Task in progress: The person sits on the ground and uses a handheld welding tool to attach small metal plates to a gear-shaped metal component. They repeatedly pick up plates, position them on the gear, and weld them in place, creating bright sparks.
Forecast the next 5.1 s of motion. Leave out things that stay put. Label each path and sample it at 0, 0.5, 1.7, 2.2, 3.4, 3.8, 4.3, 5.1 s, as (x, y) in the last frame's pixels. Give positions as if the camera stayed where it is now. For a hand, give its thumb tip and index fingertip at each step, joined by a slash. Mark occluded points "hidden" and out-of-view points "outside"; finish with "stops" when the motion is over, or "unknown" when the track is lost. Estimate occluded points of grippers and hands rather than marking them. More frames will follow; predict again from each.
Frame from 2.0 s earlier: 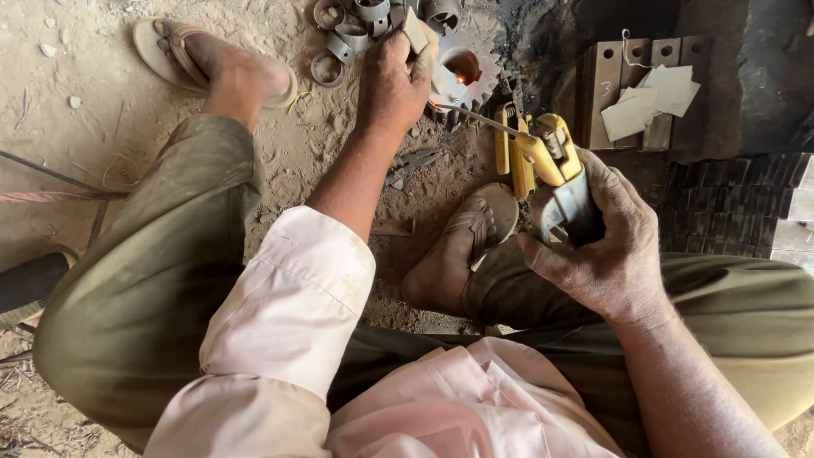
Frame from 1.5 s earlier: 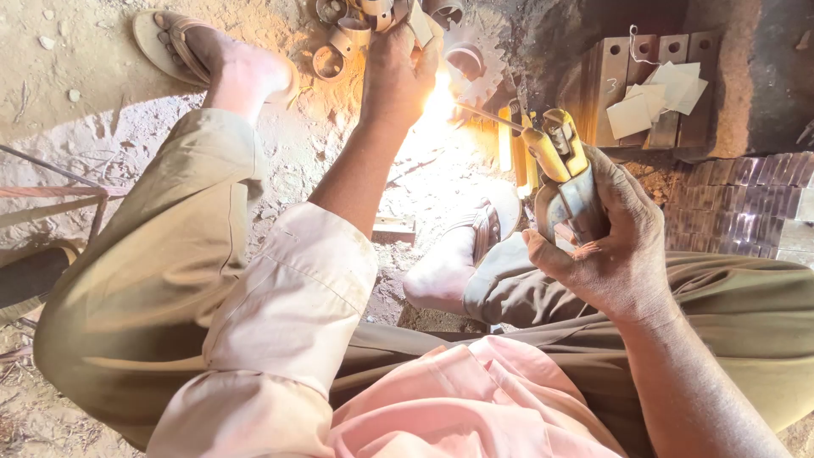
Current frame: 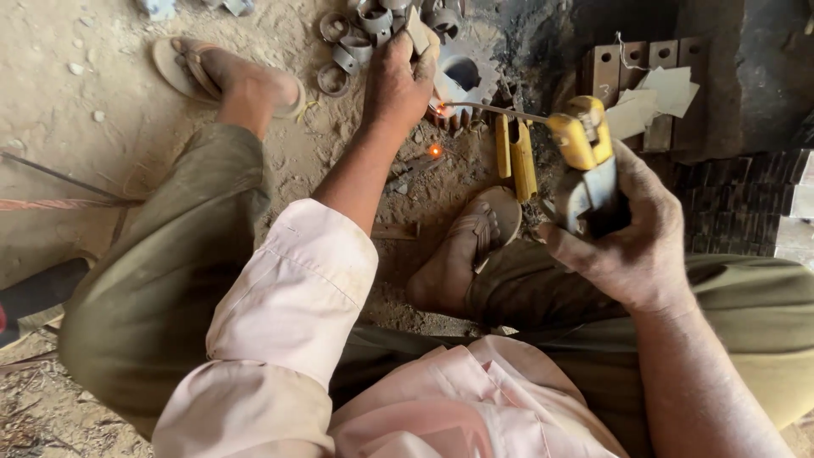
yellow electrode holder with welding rod: (590, 163) (667, 125) (657, 120) (663, 122) (660, 135) (664, 128) (715, 114) outside
flat metal strip: (417, 32) hidden (417, 210) stops
dark-handled pliers: (413, 167) (391, 170) (399, 145) (369, 124) (374, 155) stops
metal ring with welded square plate: (441, 95) (441, 95) (441, 94) (392, 67) hidden hidden hidden hidden
short metal ring: hidden (342, 64) (342, 64) (342, 64) (342, 64) (336, 64) (444, 93) (455, 90)
left hand: (430, 53)/(421, 39) (406, 193)/(407, 190) (400, 165)/(387, 163) (378, 145)/(378, 151) (358, 122)/(330, 101) (353, 81)/(327, 56) (449, 107)/(440, 64) (467, 113)/(449, 64)
right hand: (547, 230)/(590, 137) (592, 197)/(647, 119) (595, 187)/(652, 111) (599, 188)/(646, 124) (592, 195)/(638, 136) (596, 193)/(640, 159) (629, 179)/(699, 102) (792, 154)/outside

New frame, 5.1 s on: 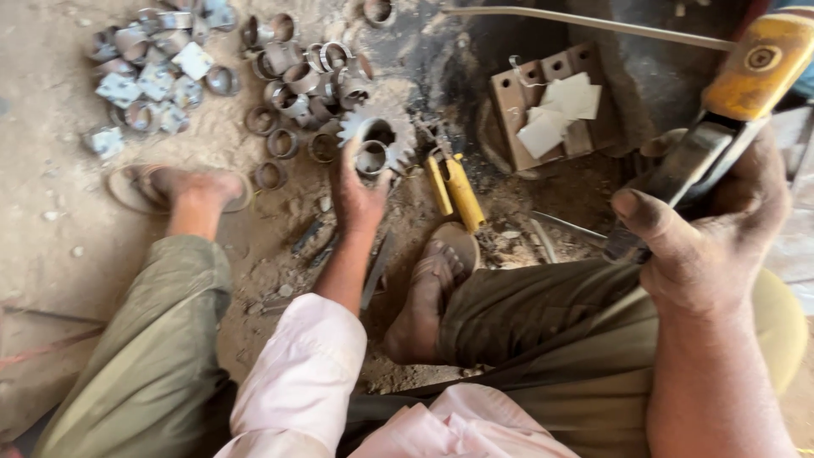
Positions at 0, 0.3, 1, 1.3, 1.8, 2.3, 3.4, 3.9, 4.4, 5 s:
yellow electrode holder with welding rod: (730, 117) (790, 106) (752, 112) (690, 177) (666, 178) (671, 185) (652, 188) (651, 187) (650, 179) (615, 147)
flat metal strip: (376, 268) (376, 268) (376, 268) (376, 268) (376, 268) (376, 268) (376, 268) (376, 268) (375, 248) (275, 189)
small square metal plate: hidden (553, 126) (537, 127) (457, 161) (346, 165) (347, 168) (352, 167) (354, 165) (363, 168) (363, 168)
left hand: (391, 174)/(359, 137) (388, 172)/(356, 135) (538, 152)/(523, 113) (477, 178)/(457, 148) (377, 179)/(338, 143) (384, 188)/(333, 143) (378, 182)/(329, 144) (379, 183)/(330, 145) (385, 255)/(367, 256) (280, 175)/(255, 165)
right hand: (625, 201)/(694, 135) (665, 190)/(737, 129) (651, 185)/(700, 152) (641, 199)/(661, 179) (614, 203)/(641, 176) (627, 200)/(638, 196) (606, 205)/(634, 178) (606, 201)/(631, 174) (603, 202)/(622, 176) (546, 214)/(596, 172)

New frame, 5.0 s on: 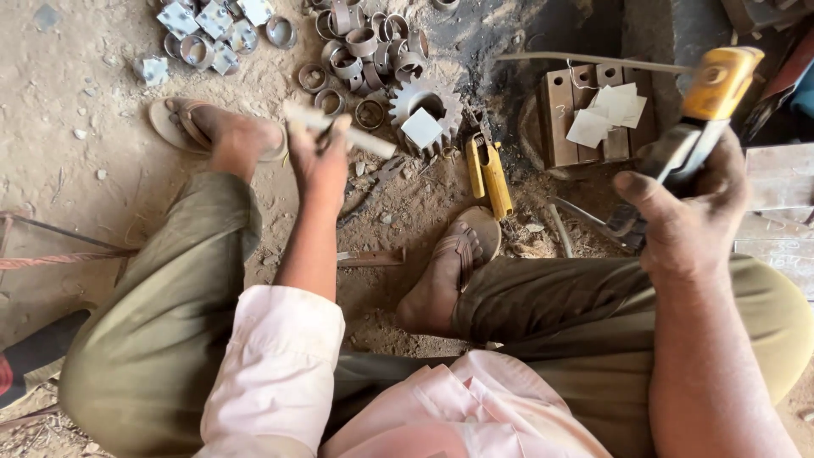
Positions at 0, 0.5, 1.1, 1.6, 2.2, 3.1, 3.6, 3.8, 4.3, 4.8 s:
yellow electrode holder with welding rod: (703, 121) (585, 141) (557, 143) (555, 144) (553, 146) (550, 147) (540, 149) (542, 149) (566, 147) (496, 231)
flat metal strip: (338, 130) (393, 99) (399, 91) (400, 86) (401, 83) (402, 79) stops
left hand: (341, 119)/(317, 107) (395, 96)/(390, 88) (404, 93)/(394, 88) (408, 91)/(396, 78) (408, 89)/(401, 77) (408, 90)/(403, 90) (410, 89)/(398, 73) (410, 85)/(400, 63) (406, 84)/(396, 76) (411, 81)/(392, 66)
right hand: (621, 178)/(674, 147) (539, 204)/(585, 132) (522, 204)/(558, 127) (521, 205)/(556, 130) (516, 203)/(559, 126) (514, 206)/(555, 128) (507, 208)/(543, 129) (509, 211)/(541, 133) (530, 202)/(561, 131) (499, 268)/(502, 197)

